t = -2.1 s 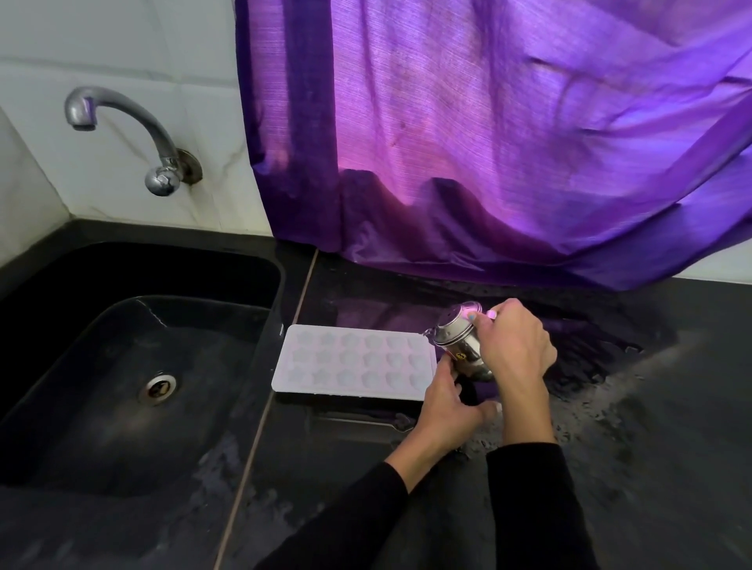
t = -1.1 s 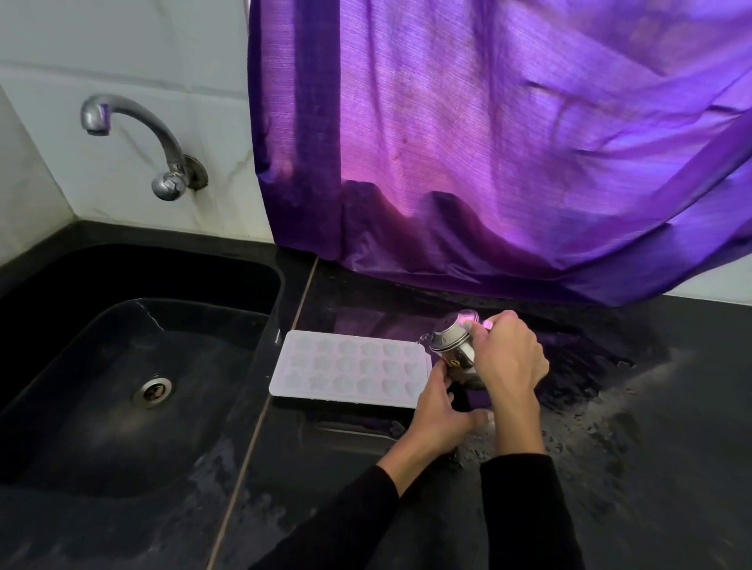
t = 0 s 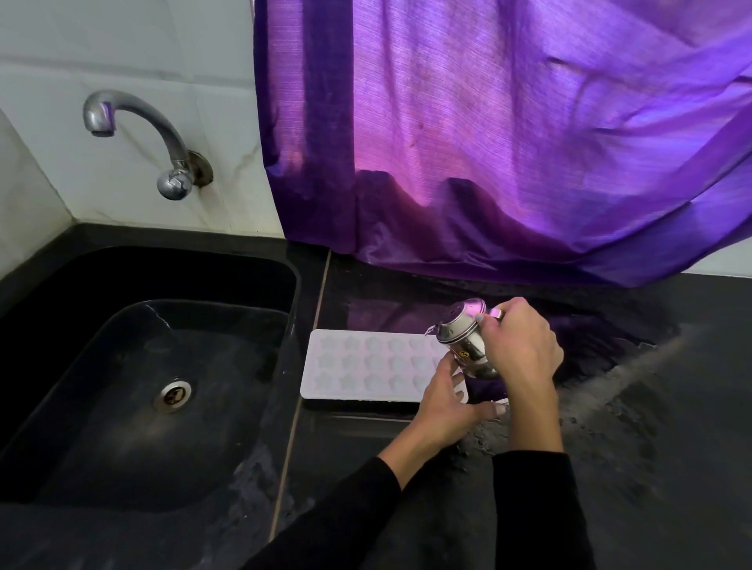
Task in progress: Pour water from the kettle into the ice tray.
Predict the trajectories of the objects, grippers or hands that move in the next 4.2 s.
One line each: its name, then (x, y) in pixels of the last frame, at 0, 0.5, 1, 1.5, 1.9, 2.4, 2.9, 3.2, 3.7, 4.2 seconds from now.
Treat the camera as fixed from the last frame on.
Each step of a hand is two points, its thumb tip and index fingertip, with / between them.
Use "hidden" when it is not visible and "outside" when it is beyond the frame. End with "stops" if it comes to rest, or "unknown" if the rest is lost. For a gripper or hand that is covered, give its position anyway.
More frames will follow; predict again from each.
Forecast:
small steel kettle: (469, 338) (470, 338) (472, 334) (448, 332) (444, 333) (445, 335) (438, 323) (423, 326) stops
left hand: (501, 408)/(469, 352) (499, 409)/(472, 357) (495, 401)/(452, 346) (478, 398)/(448, 348) (475, 398)/(447, 350) (475, 402)/(447, 350) (465, 393)/(430, 333) (457, 396)/(427, 342) (455, 394)/(427, 342) (453, 390)/(421, 336)
right hand: (487, 310)/(496, 309) (485, 311)/(497, 311) (491, 306)/(501, 313) (459, 302)/(470, 304) (459, 305)/(468, 305) (459, 308)/(470, 309) (450, 297)/(461, 303) (432, 299)/(442, 303) (428, 299)/(440, 301) (434, 298)/(445, 302)

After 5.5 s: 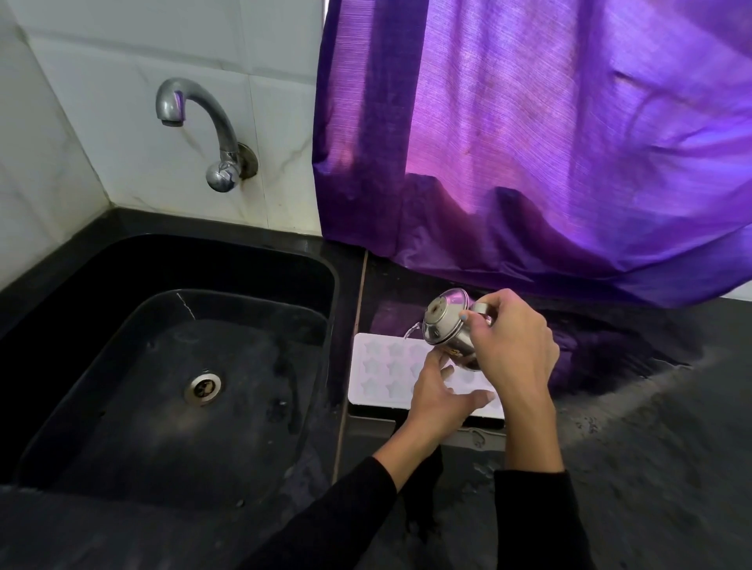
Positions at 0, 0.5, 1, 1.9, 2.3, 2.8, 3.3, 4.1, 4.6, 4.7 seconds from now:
small steel kettle: (456, 328) (456, 324) (430, 324) (454, 325) (530, 344) (563, 372) (567, 378) (575, 372) (547, 373) (545, 373)
left hand: (492, 391)/(457, 347) (482, 384)/(447, 335) (467, 389)/(434, 345) (471, 374)/(442, 333) (547, 402)/(518, 354) (594, 432)/(562, 386) (601, 436)/(564, 392) (593, 436)/(570, 386) (595, 434)/(552, 391) (599, 435)/(551, 389)
right hand: (469, 305)/(477, 306) (472, 297)/(483, 303) (440, 299)/(449, 301) (470, 305)/(481, 314) (554, 316)/(563, 321) (582, 340)/(593, 343) (587, 346)/(595, 350) (602, 345)/(611, 349) (566, 348)/(573, 349) (563, 348)/(570, 348)

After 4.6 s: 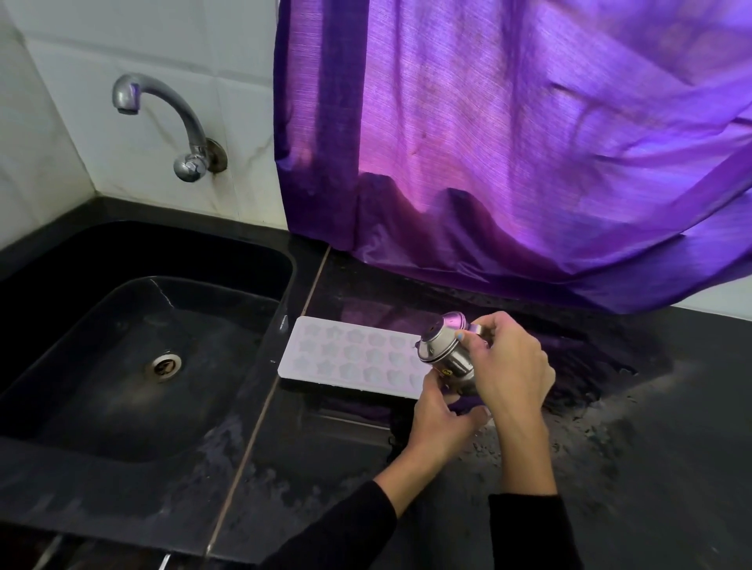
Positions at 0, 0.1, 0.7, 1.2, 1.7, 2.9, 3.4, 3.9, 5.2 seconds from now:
small steel kettle: (452, 350) (450, 350) (447, 346) (448, 336) (427, 337) (426, 335) (400, 329) (394, 326) (367, 323)
left hand: (491, 409)/(461, 370) (493, 409)/(460, 368) (489, 401)/(459, 362) (480, 393)/(453, 350) (469, 387)/(439, 351) (466, 386)/(432, 348) (445, 378)/(415, 344) (445, 368)/(409, 337) (398, 361)/(381, 335)
right hand: (465, 325)/(473, 327) (463, 325)/(471, 327) (460, 319)/(468, 319) (464, 310)/(473, 313) (438, 311)/(445, 312) (439, 309)/(448, 311) (408, 304)/(417, 304) (402, 302)/(411, 299) (371, 297)/(380, 298)

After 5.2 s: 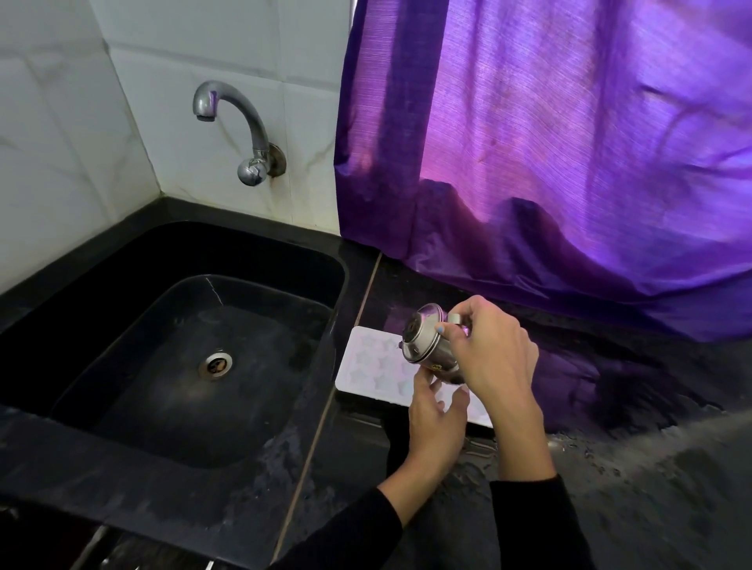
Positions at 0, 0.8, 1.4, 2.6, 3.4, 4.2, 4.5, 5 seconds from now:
small steel kettle: (435, 343) (441, 345) (417, 335) (454, 343) (549, 404) stops
left hand: (465, 385)/(448, 356) (467, 389)/(452, 362) (445, 379)/(427, 345) (464, 389)/(446, 353) (541, 439)/(536, 416) (548, 438)/(533, 420) (552, 441)/(535, 423) (532, 431)/(543, 407)
right hand: (443, 316)/(453, 318) (453, 320)/(462, 322) (425, 312)/(434, 310) (469, 322)/(481, 326) (562, 375)/(576, 381) (557, 374)/(569, 377) (559, 374)/(571, 377) (562, 372)/(578, 377)

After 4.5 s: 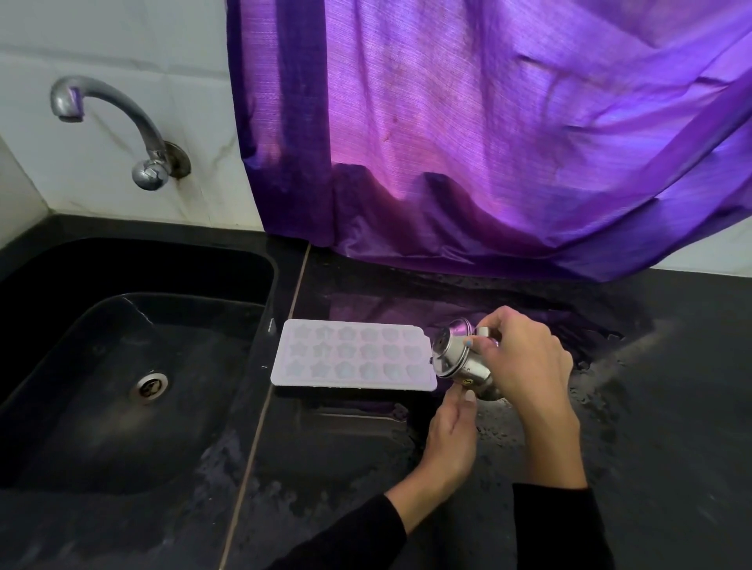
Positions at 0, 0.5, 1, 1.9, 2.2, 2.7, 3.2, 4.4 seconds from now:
small steel kettle: (465, 360) (466, 356) (442, 356) (442, 357) (440, 349) (409, 348) (407, 347) (386, 344)
left hand: (475, 390)/(464, 378) (458, 385)/(464, 361) (443, 383)/(445, 363) (443, 382)/(451, 369) (434, 375)/(442, 357) (409, 368)/(423, 359) (409, 368)/(425, 363) (385, 368)/(401, 360)
right hand: (470, 328)/(481, 329) (472, 326)/(486, 328) (435, 327)/(450, 329) (437, 327)/(452, 328) (438, 319)/(454, 319) (399, 319)/(415, 319) (398, 320)/(414, 320) (377, 319)/(392, 318)

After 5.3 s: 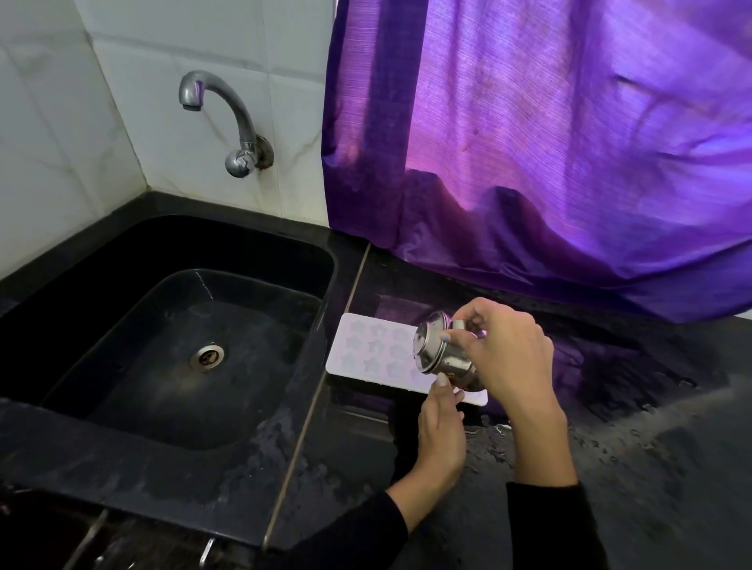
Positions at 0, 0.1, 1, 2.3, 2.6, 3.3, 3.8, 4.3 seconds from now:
small steel kettle: (448, 351) (451, 352) (424, 343) (427, 331) (409, 330) (387, 333) (385, 331) (404, 312)
left hand: (442, 369)/(456, 373) (442, 366)/(456, 372) (412, 361)/(441, 362) (410, 358)/(421, 341) (396, 360)/(412, 344) (381, 357)/(404, 344) (379, 358)/(402, 345) (374, 332)/(381, 319)
right hand: (443, 326)/(458, 325) (448, 326)/(463, 326) (417, 317)/(428, 312) (423, 302)/(437, 297) (402, 304)/(417, 299) (377, 310)/(388, 302) (377, 307)/(383, 297) (415, 292)/(424, 285)

